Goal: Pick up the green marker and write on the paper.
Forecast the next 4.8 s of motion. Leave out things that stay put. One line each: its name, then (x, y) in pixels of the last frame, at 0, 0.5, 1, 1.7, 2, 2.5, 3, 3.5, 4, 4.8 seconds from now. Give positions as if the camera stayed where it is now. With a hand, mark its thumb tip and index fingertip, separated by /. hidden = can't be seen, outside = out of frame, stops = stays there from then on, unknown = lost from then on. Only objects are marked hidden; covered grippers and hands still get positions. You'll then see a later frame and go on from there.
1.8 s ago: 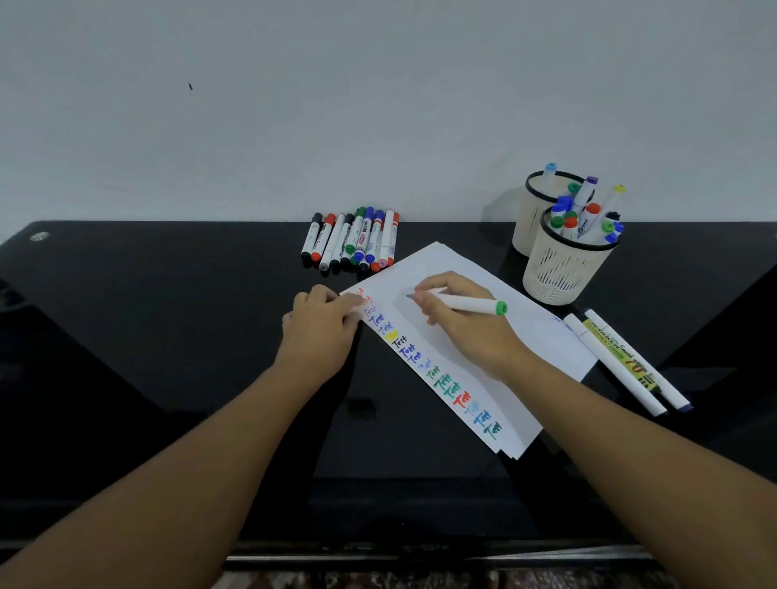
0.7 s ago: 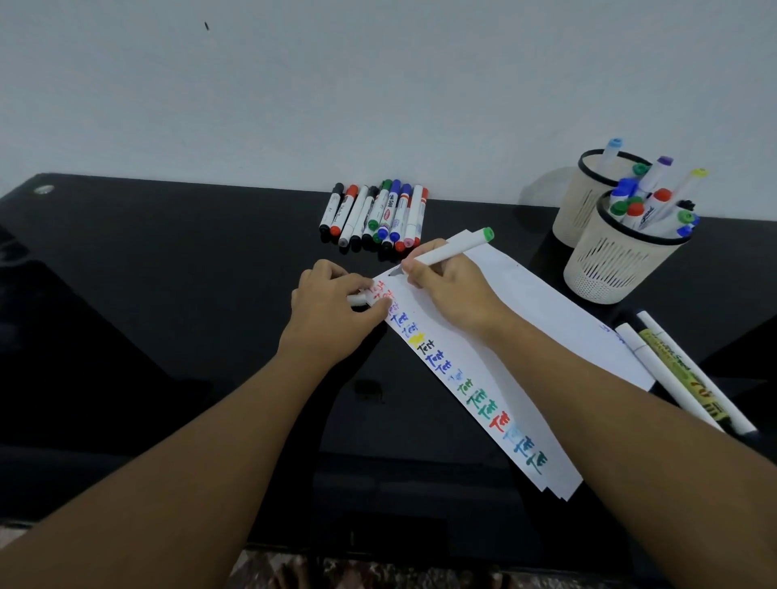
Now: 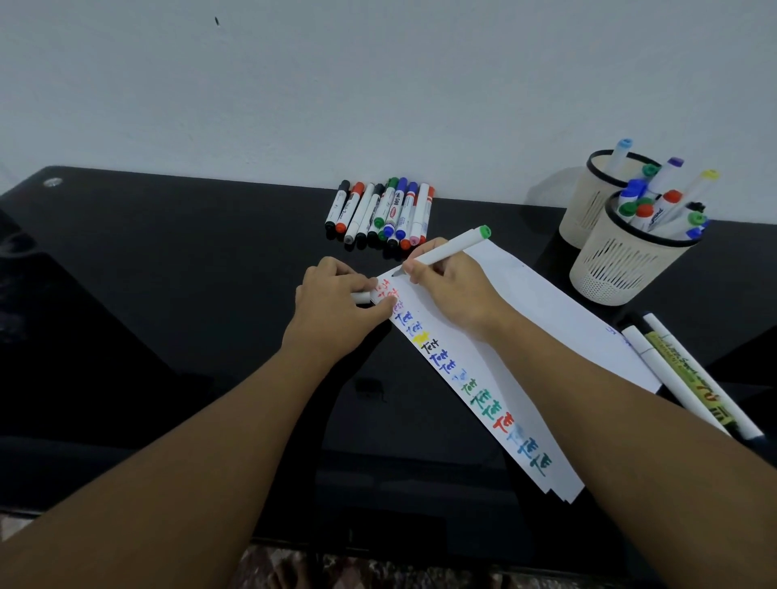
white marker with green end: (446, 249) (449, 249) (453, 249) (453, 249) (455, 249) (453, 246) (437, 233) (426, 280) (414, 285) (421, 266)
white cap with green tip: (362, 296) (361, 297) (361, 297) (362, 297) (362, 297) (358, 297) (356, 278) (366, 277) (382, 282) hidden
left hand: (390, 296)/(376, 283) (390, 296)/(376, 282) (391, 297)/(377, 285) (392, 297)/(377, 284) (393, 297)/(378, 286) (370, 306)/(366, 297) (359, 278)/(365, 269) (363, 285)/(372, 271) (378, 290)/(355, 234) (386, 298)/(374, 286)
right hand: (407, 259)/(408, 263) (411, 259)/(413, 262) (414, 257)/(415, 260) (417, 253)/(419, 257) (417, 255)/(420, 257) (439, 259)/(438, 220) (431, 240)/(435, 205) (417, 283)/(407, 271) (401, 290)/(389, 261) (423, 270)/(403, 243)

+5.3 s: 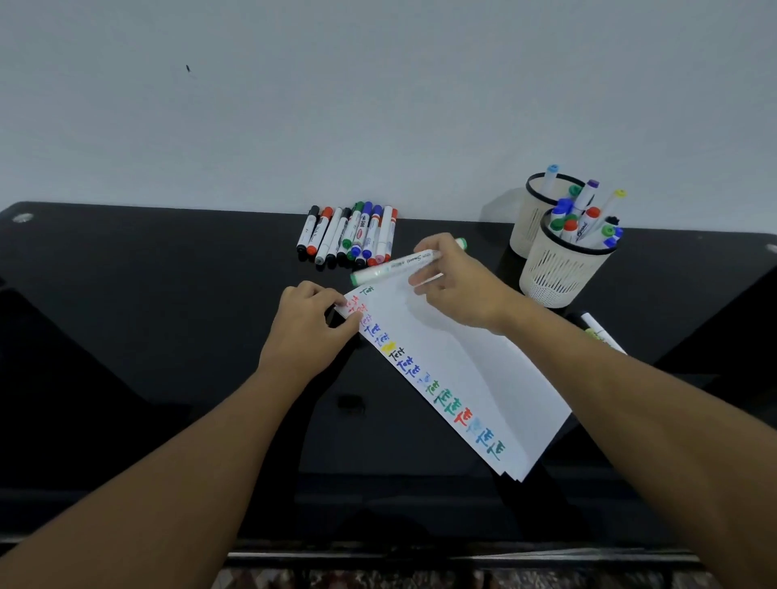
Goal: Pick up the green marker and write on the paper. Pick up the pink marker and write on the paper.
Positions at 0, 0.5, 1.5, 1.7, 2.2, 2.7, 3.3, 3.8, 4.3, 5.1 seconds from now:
white marker with green end: (408, 262) (468, 205) (558, 190) stops
white marker with pink end: (384, 234) (384, 234) (384, 234) (384, 234) (384, 234) (391, 231) (411, 240) (400, 286) (396, 308) (407, 279)
white cap with pink tip: hidden hidden hidden hidden hidden hidden hidden hidden (384, 306) (340, 306)
left hand: (356, 313)/(345, 302) (358, 311)/(346, 311) (364, 308)/(349, 312) (364, 308)/(349, 312) (361, 306)/(346, 310) (361, 304)/(345, 309) (367, 295)/(343, 258) (368, 299)/(361, 271) (373, 309)/(376, 295) (344, 312)/(342, 288)
right hand: (422, 293)/(414, 258) (460, 218)/(472, 247) (563, 141)/(580, 140) (546, 137)/(552, 140) (390, 264)/(384, 239) (388, 246)/(388, 239) (413, 245)/(403, 225) (407, 285)/(401, 275) (393, 303)/(389, 294) (399, 273)/(404, 268)

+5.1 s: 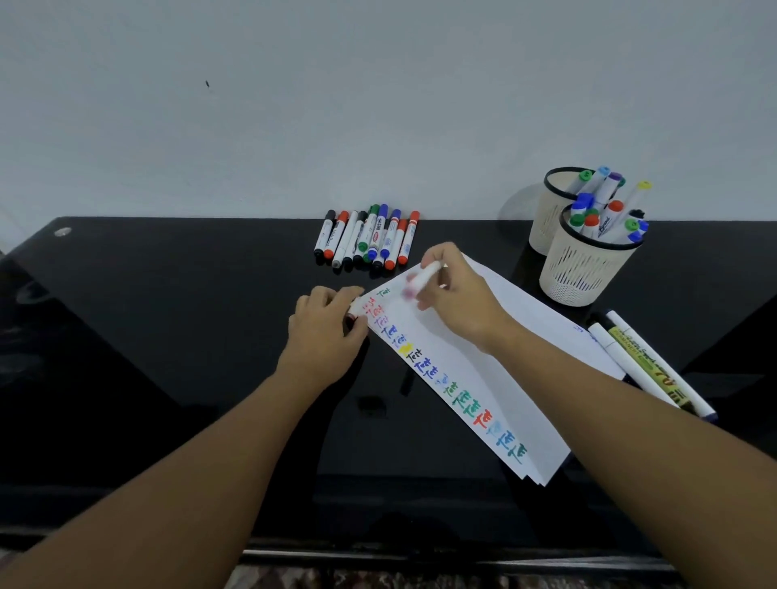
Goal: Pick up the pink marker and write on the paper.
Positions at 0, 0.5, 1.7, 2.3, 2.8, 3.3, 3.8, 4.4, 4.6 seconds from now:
white marker with pink end: (424, 279) (439, 274) (433, 278) (440, 277) (437, 276) (438, 277) (440, 276) (433, 274) (428, 274)
left hand: (361, 314)/(359, 289) (359, 305)/(362, 283) (361, 306)/(359, 284) (361, 305)/(359, 285) (359, 305)/(359, 283) (361, 305)/(359, 284) (361, 305)/(360, 283) (352, 302)/(349, 279) (349, 303)/(354, 293)
right hand: (415, 273)/(420, 268) (401, 280)/(403, 279) (400, 284)/(398, 289) (406, 283)/(404, 285) (403, 284)/(402, 289) (405, 282)/(403, 287) (407, 282)/(406, 286) (424, 289)/(425, 243) (424, 265)/(416, 229)

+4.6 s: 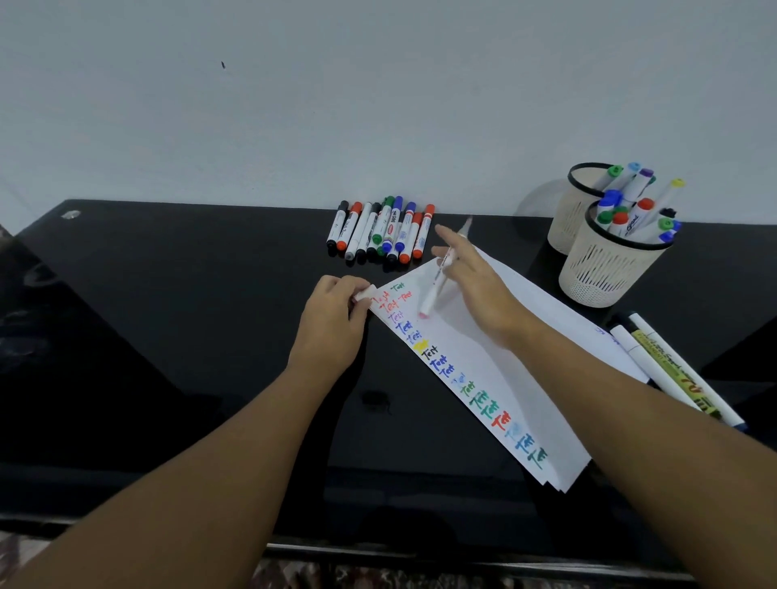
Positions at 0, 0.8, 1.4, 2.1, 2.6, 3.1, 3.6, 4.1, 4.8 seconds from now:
white marker with pink end: (444, 270) (424, 291) (410, 304) (420, 287) (433, 284) (472, 285) (498, 226) (622, 118) (609, 156)
white cap with pink tip: (364, 294) (370, 293) (385, 302) hidden hidden hidden hidden hidden hidden
left hand: (363, 296)/(368, 286) (369, 299)/(376, 288) (383, 310)/(369, 278) (381, 312)/(377, 295) (390, 315)/(377, 300) stops
right hand: (442, 260)/(435, 223) (425, 294)/(414, 281) (406, 310)/(390, 286) (412, 292)/(402, 274) (408, 305)/(407, 275) (459, 258)/(427, 256) (474, 233)/(493, 267) (606, 111)/(608, 141) (575, 130)/(595, 118)

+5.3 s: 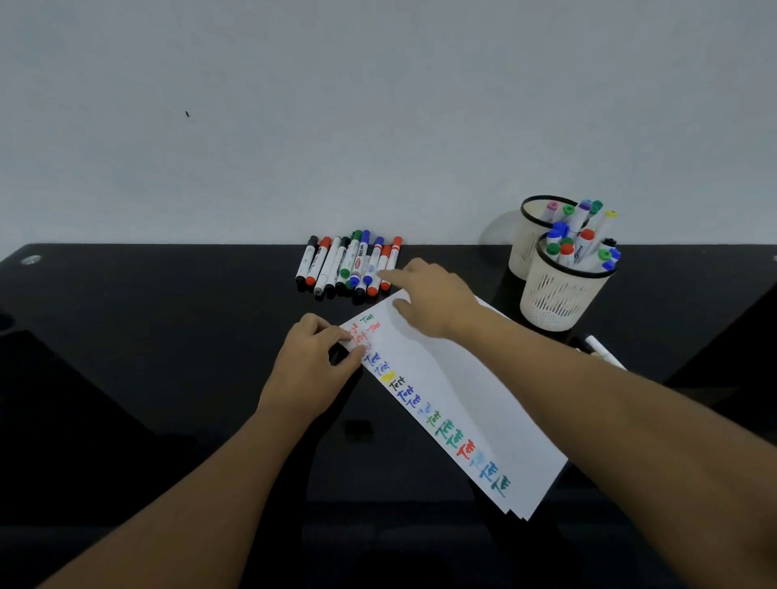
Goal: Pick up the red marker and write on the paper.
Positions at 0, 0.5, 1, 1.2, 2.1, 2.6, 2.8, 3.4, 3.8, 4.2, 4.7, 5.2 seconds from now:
red whiteboard marker: (392, 260) (395, 260) (397, 260) (400, 261) (394, 321) (377, 334) (370, 338) (368, 342) (402, 330) (415, 327) (432, 308) (428, 306)
red marker cap: hidden hidden hidden hidden (357, 316) (358, 336) (357, 339) (359, 343) (358, 334) (341, 338) stops
left hand: (360, 347)/(348, 334) (359, 347)/(348, 334) (359, 347)/(348, 335) (359, 346)/(349, 335) (347, 330)/(346, 294) (358, 342)/(353, 320) (360, 345)/(359, 327) (359, 349)/(358, 335) (356, 341)/(351, 327) (346, 342)/(337, 336) (354, 344)/(353, 329) (354, 342)/(352, 327)
right hand: (395, 297)/(379, 268) (383, 299)/(387, 282) (381, 294)/(386, 280) (393, 285)/(397, 267) (414, 324)/(405, 312) (373, 333)/(370, 325) (369, 333)/(373, 334) (362, 339)/(367, 341) (384, 328)/(379, 303) (417, 318)/(396, 296) (400, 308)/(397, 311) (393, 311)/(389, 320)

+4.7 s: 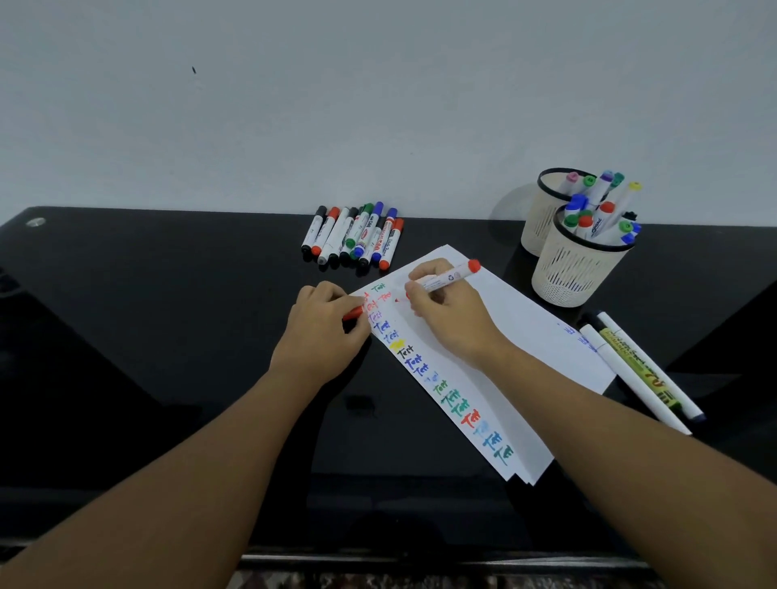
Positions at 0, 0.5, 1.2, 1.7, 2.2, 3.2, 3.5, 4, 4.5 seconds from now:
red whiteboard marker: (443, 279) (438, 278) (438, 278) (439, 277) (441, 275) (435, 267) (459, 261) (417, 286) (409, 292)
red marker cap: (353, 313) (353, 313) (353, 312) (353, 313) (352, 314) (353, 299) (350, 294) (347, 293) (355, 297)
left hand: (363, 313)/(362, 298) (363, 311)/(361, 297) (363, 311)/(361, 298) (363, 312)/(361, 298) (363, 312)/(360, 298) (354, 303)/(354, 279) (348, 300)/(353, 285) (350, 298)/(347, 285) (354, 303)/(356, 292)
right hand: (411, 278)/(408, 281) (404, 281)/(398, 290) (406, 283)/(401, 294) (409, 282)/(404, 293) (409, 280)/(408, 292) (437, 278)/(442, 234) (446, 266)/(458, 228) (410, 283)/(404, 272) (400, 288)/(392, 275)

